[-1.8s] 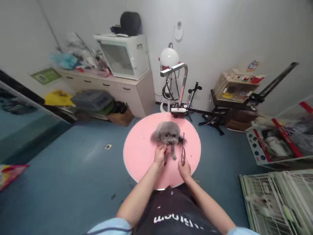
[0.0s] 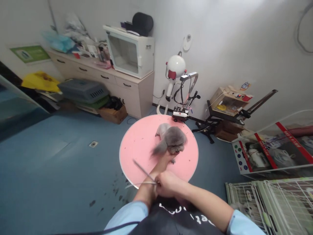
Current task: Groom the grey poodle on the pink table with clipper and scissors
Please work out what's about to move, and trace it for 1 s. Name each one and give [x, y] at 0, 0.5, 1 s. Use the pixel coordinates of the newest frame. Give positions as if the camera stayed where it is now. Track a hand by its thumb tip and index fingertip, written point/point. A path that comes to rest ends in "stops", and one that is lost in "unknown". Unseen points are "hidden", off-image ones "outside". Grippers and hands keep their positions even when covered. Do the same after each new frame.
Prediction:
curved silver scissors: [146, 183] [206, 163] [189, 122]
purple grooming comb: [144, 171] [182, 136] [167, 131]
grey poodle: hidden [163, 140] [162, 151]
right hand: [159, 188]/[159, 189] [191, 151]/[194, 155] [181, 134]/[184, 137]

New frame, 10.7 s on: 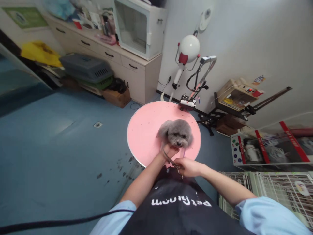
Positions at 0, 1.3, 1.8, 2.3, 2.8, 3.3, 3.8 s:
curved silver scissors: [173, 163] [181, 152] [180, 153] [176, 155] [181, 153] [197, 146] [196, 174]
right hand: [181, 174]/[177, 171] [173, 155]/[174, 153] [171, 156]/[172, 154] [166, 162]/[169, 157] [182, 156]/[183, 158] [188, 152]/[184, 152] [197, 160]/[194, 158]

